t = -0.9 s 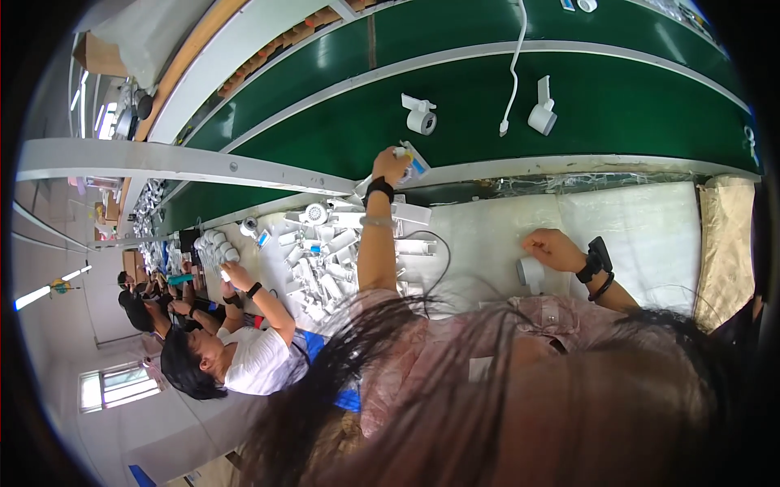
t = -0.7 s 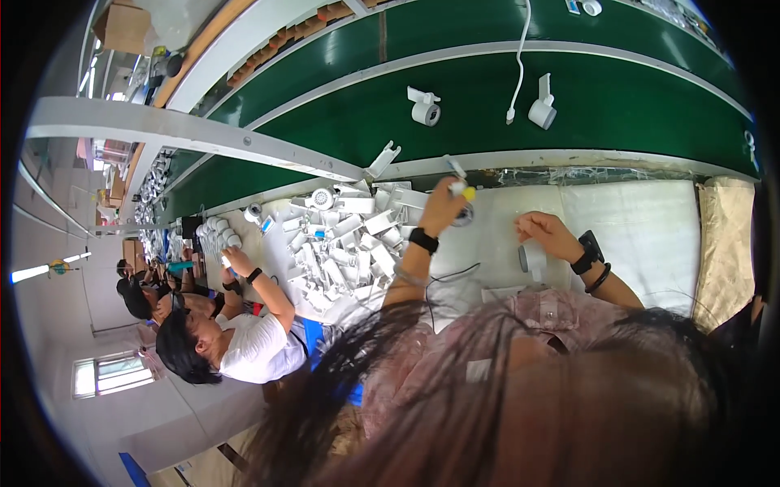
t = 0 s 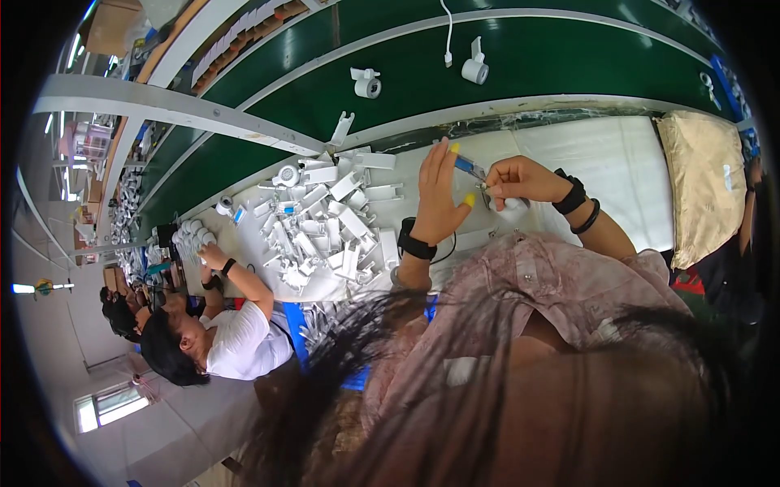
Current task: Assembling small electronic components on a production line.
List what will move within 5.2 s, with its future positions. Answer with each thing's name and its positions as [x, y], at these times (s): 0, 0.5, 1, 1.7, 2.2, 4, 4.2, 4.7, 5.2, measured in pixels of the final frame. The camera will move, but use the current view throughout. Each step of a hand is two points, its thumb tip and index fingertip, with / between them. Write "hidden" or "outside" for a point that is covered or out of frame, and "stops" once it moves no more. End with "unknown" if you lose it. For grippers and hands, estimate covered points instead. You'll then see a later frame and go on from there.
white mini fan body with blue battery: [469, 169] [470, 189] [474, 186] [488, 194] [488, 194] [485, 187] [481, 183] [493, 182] [494, 191]
left hand: [464, 192]/[454, 151] [482, 199]/[474, 183] [479, 187]/[481, 175] [496, 207]/[496, 187] [494, 198]/[497, 192] [487, 192]/[492, 190] [483, 187]/[487, 185] [497, 186]/[497, 175] [495, 195]/[499, 191]
right hand: [494, 192]/[491, 194] [510, 189]/[511, 184] [505, 188]/[505, 181] [506, 199]/[504, 190] [505, 198]/[503, 190] [497, 196]/[494, 184] [494, 188]/[491, 179] [504, 190]/[503, 182] [507, 197]/[504, 191]

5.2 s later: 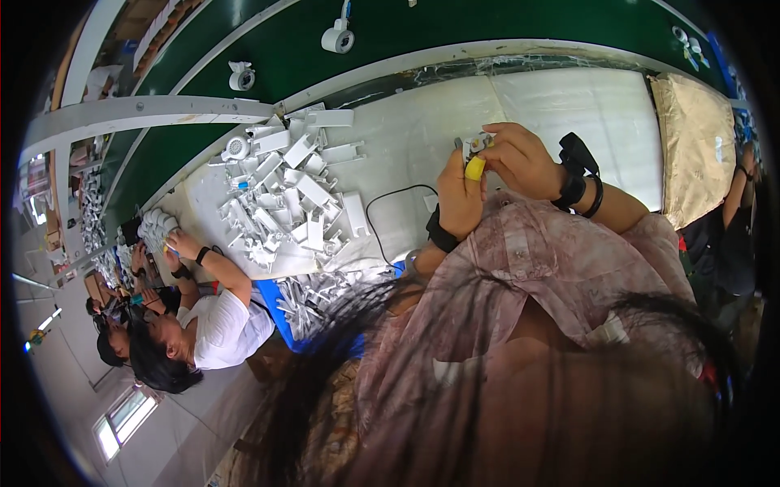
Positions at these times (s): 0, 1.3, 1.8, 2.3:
white mini fan body with blue battery: [474, 151] [468, 191] [464, 173] [461, 166]
left hand: [476, 157]/[480, 150] [460, 192]/[453, 180] [463, 189]/[451, 163] [459, 177]/[461, 156]
right hand: [490, 158]/[487, 152] [486, 181]/[482, 177] [478, 170]/[479, 169] [496, 177]/[494, 184]

